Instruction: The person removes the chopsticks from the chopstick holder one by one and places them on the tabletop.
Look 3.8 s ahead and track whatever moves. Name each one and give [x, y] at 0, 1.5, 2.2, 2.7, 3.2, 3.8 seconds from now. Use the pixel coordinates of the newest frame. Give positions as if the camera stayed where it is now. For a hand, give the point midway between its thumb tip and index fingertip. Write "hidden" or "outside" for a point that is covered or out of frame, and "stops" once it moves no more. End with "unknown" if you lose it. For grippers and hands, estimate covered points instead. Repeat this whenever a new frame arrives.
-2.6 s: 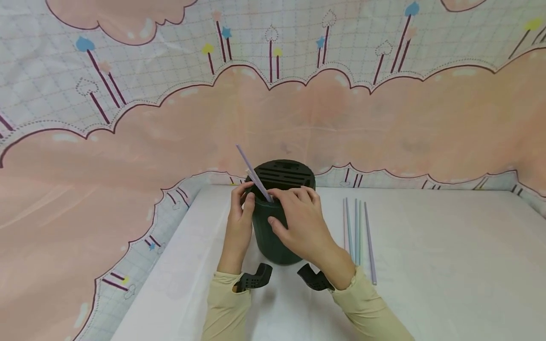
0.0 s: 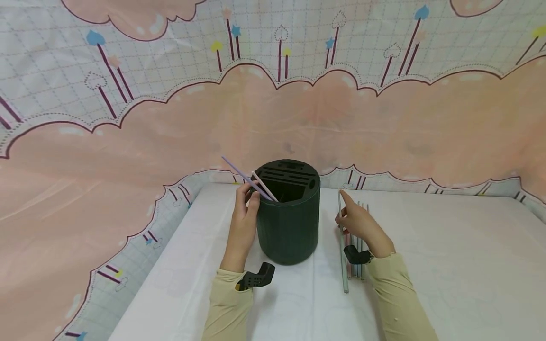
pale green chopstick: [343, 242] [355, 243] stops
pale pink chopstick: [265, 186] [265, 186] [265, 186] [265, 186] [267, 187] [310, 178]
right hand: [332, 204] [320, 181] [280, 196] [268, 200] [268, 201] [291, 187]

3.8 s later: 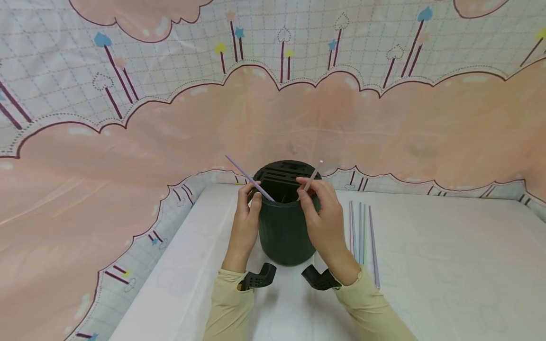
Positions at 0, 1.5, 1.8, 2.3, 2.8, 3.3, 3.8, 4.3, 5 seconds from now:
pale pink chopstick: [311, 179] [403, 170] [395, 178] [385, 210] [383, 239] stops
right hand: [292, 188] [403, 162] [396, 160] [377, 201] [378, 225] [371, 185] [355, 170] [287, 196] [270, 206]

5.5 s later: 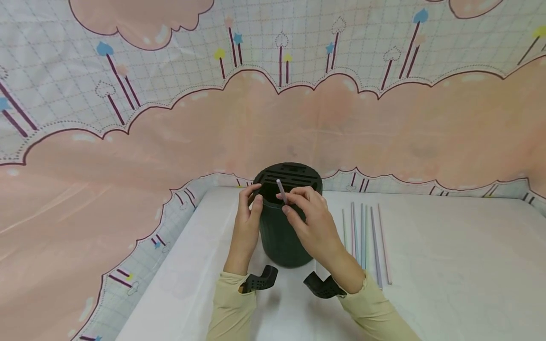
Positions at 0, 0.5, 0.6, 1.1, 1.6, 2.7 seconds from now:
lavender chopstick: [282, 192] [337, 175] [355, 170] [390, 155] [364, 172] [345, 238]
right hand: [276, 203] [305, 189] [318, 183] [361, 166] [349, 179] [336, 217]

